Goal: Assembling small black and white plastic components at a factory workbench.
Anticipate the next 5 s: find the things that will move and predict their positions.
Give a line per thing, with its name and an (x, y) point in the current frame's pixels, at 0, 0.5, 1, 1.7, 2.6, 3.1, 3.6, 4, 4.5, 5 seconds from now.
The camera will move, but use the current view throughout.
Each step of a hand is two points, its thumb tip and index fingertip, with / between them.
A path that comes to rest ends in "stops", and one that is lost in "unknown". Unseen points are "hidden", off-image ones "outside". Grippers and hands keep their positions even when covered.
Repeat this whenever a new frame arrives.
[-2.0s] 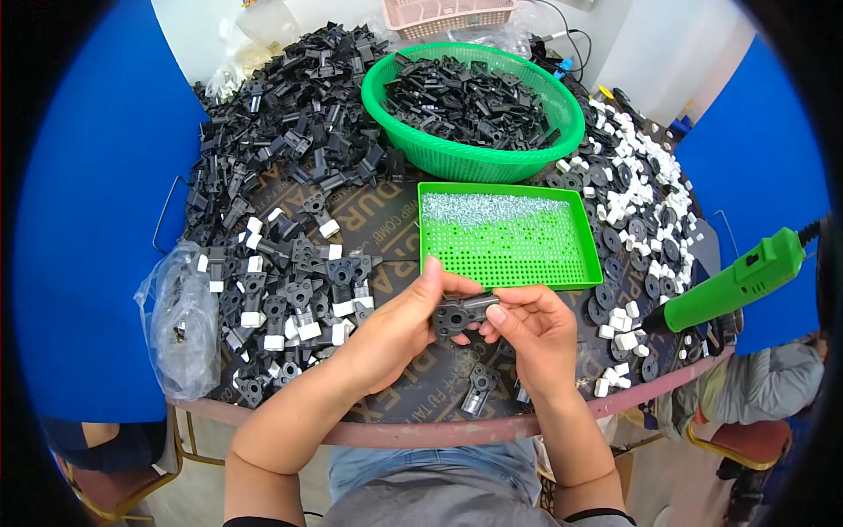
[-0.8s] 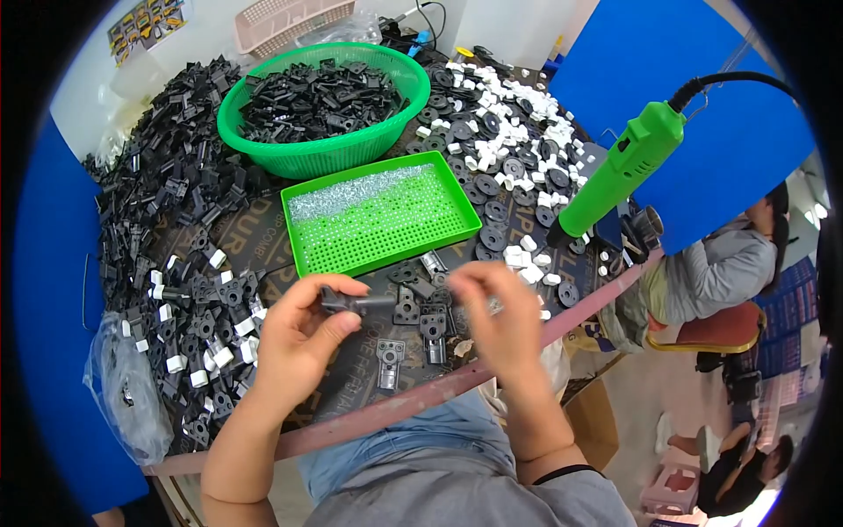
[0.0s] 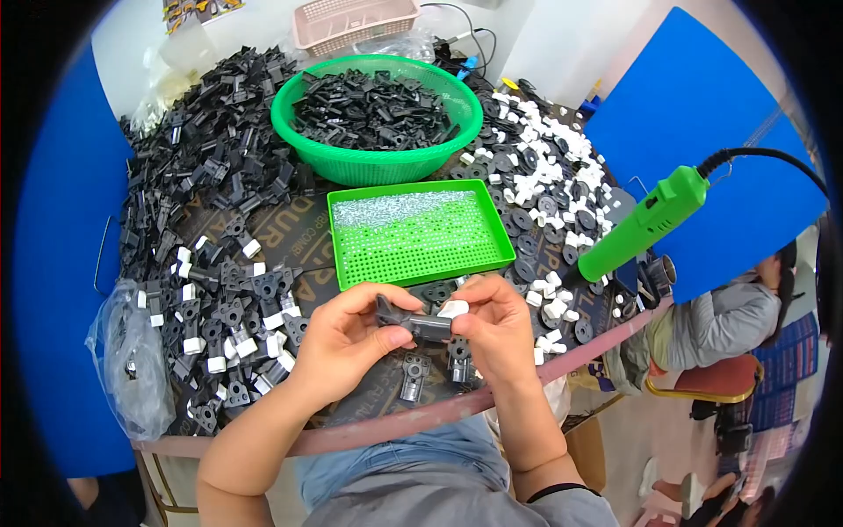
black plastic housing assembly: (412, 323) (399, 316) (357, 322) (301, 328) stops
white plastic cap: (453, 310) (435, 318) (334, 341) (327, 314) stops
black plastic housing: hidden hidden hidden hidden (376, 318) (380, 328) (379, 324) (408, 324) (409, 339) (413, 335)
black plate with holes: hidden hidden hidden (427, 293) (388, 321) (392, 333) (388, 330) (414, 328) (411, 341) (415, 338)
left hand: (407, 334)/(410, 304) (391, 327)/(399, 305) (309, 315)/(312, 284) (191, 196)/(190, 186) (399, 351)/(392, 294) (396, 364)/(400, 313) (401, 358)/(405, 312) (401, 341)/(411, 308) (395, 347)/(403, 325) (410, 349)/(410, 322)
right hand: (452, 324)/(462, 299) (423, 328)/(441, 311) (429, 312)/(435, 300) (443, 283)/(453, 282) (413, 332)/(407, 316) (417, 343)/(399, 333) (414, 340)/(397, 329) (411, 354)/(410, 339) (425, 344)/(431, 333) (524, 351)/(536, 349)

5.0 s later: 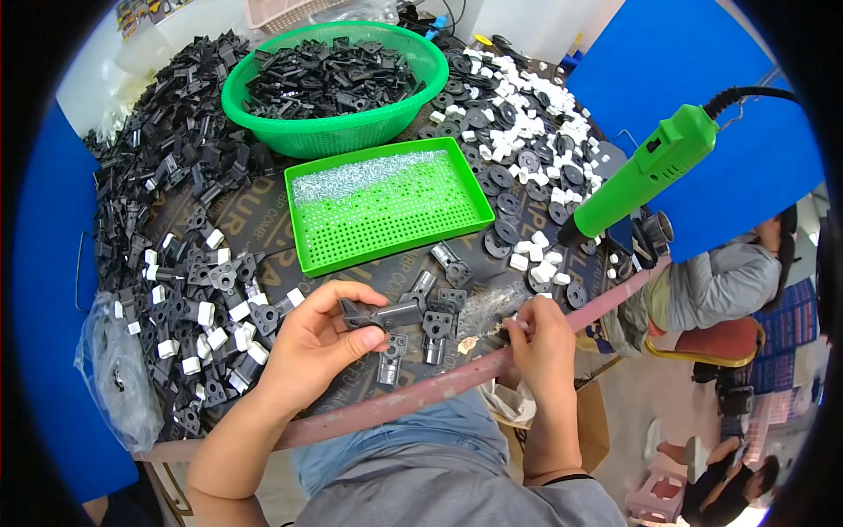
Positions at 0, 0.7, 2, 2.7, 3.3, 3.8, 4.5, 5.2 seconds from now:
black plastic housing: (382, 315) (292, 251) (257, 300) hidden hidden hidden hidden hidden
black plate with holes: (385, 319) (294, 255) (259, 302) hidden hidden hidden hidden hidden
white plastic cap: (544, 298) (336, 237) (290, 303) hidden hidden hidden hidden hidden
black plastic housing: hidden hidden hidden (169, 165) (296, 237) (316, 253) (331, 272) (317, 275)
black plate with holes: (420, 290) hidden hidden (403, 303) (404, 305) (372, 249) (343, 265) (320, 275)
left hand: (379, 332)/(378, 300) (294, 261)/(294, 240) (266, 308)/(247, 256) (174, 178)/(159, 176) (314, 255)/(299, 190) (323, 268)/(307, 218) (342, 296)/(327, 245) (344, 282)/(313, 222)
right hand: (513, 321)/(526, 319) (340, 253)/(348, 220) (338, 294)/(325, 265) (419, 298)/(422, 281) (420, 308)/(409, 284) (371, 267)/(369, 249) (356, 265)/(349, 254) (344, 274)/(343, 248)

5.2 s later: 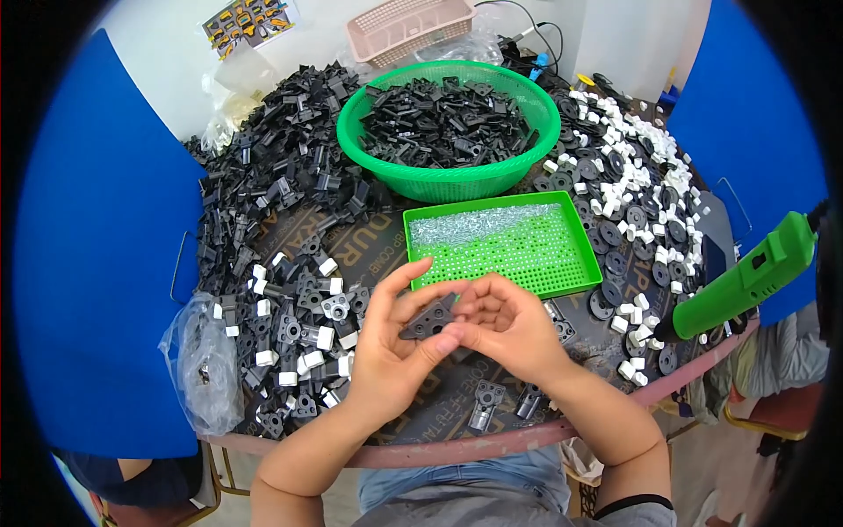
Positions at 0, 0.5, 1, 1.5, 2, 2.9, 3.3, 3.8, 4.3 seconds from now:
black plastic housing: (429, 320) (434, 313) (450, 333) (439, 320) (427, 325) (368, 230) stops
black plate with holes: (433, 321) (436, 316) (451, 338) (441, 325) (428, 327) (368, 230) stops
white plastic cap: hidden hidden (618, 324) (496, 286) (469, 325) (367, 250) stops
black plastic housing: hidden hidden hidden hidden hidden hidden hidden (397, 294) (426, 308)
black plate with holes: (558, 321) (558, 321) (558, 321) hidden hidden (546, 316) (539, 315) (465, 277) (439, 305)
left hand: (458, 337)/(435, 275) (431, 322)/(421, 273) (447, 335)/(444, 304) (430, 327)/(420, 302) (429, 330)/(425, 314) (332, 221)/(313, 197) (307, 225)/(294, 198) (404, 308)/(389, 253) (425, 328)/(426, 273)
right hand: (457, 325)/(458, 299) (460, 330)/(460, 315) (612, 332)/(627, 323) (502, 302)/(515, 278) (462, 335)/(468, 314) (553, 306)/(570, 299) (540, 330)/(563, 315) (481, 307)/(488, 278) (458, 322)/(459, 300)

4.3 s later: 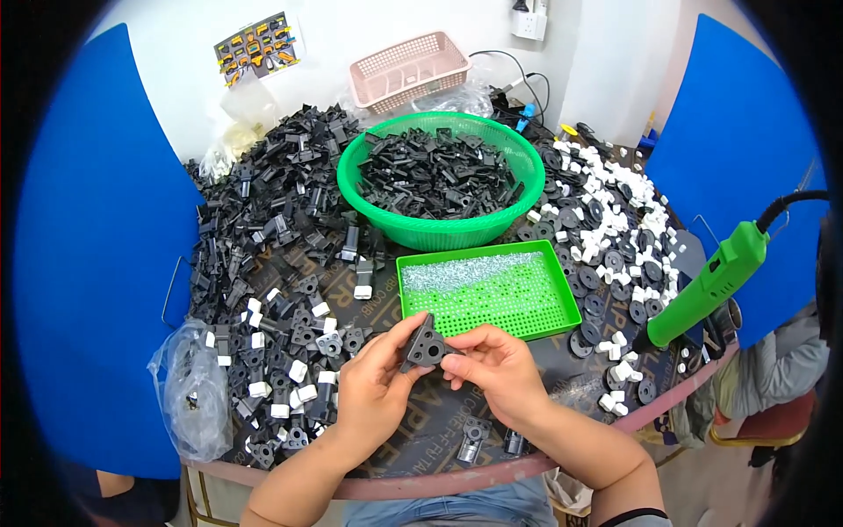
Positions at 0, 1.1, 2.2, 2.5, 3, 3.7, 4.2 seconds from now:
black plastic housing: (419, 349) (407, 358) (414, 336) (403, 332) (417, 344) (311, 320) hidden
black plate with holes: (429, 347) (411, 364) (411, 341) (402, 336) (416, 347) (312, 324) hidden
white plastic cap: hidden hidden (491, 307) (490, 315) (457, 344) (342, 330) hidden
left hand: (417, 368)/(419, 317) (401, 360)/(396, 336) (403, 336)/(399, 322) (394, 334)/(391, 318) (416, 351)/(411, 333) (309, 313)/(308, 295) (311, 343)/(297, 314)
right hand: (448, 362)/(450, 342) (592, 413)/(603, 408) (484, 319)/(480, 294) (497, 311)/(481, 304) (460, 352)/(458, 333) (457, 340)/(460, 323) (438, 334)/(446, 320)

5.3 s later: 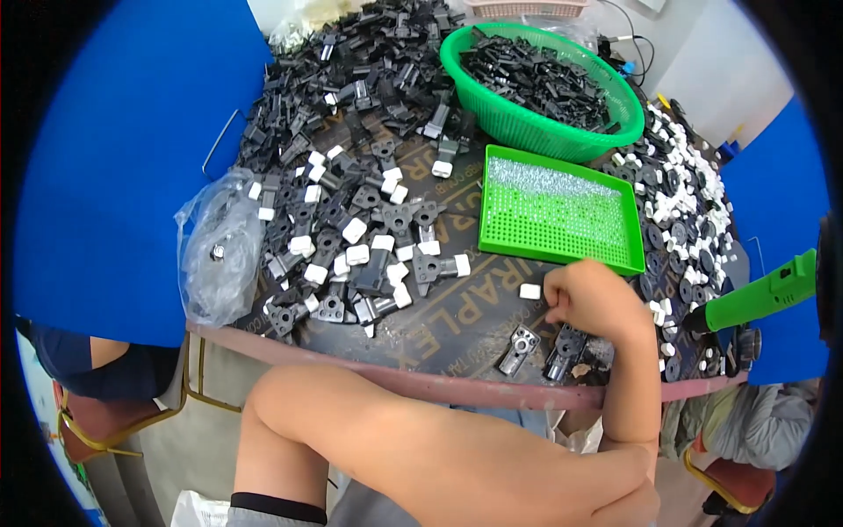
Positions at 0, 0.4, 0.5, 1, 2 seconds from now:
white plastic cap: (529, 291) (528, 292) (528, 292) (524, 261) (533, 276)
black plate with holes: (518, 350) (518, 350) (518, 350) (518, 350) (499, 357)
left hand: outside/(569, 523) (569, 270)/(589, 265) (420, 140)/(452, 121) (337, 122)/(329, 115) (504, 205)/(495, 168)
right hand: (555, 320)/(562, 298) (532, 305)/(528, 278) (529, 300)/(525, 285) (512, 282)/(539, 270) (514, 364)/(492, 347)

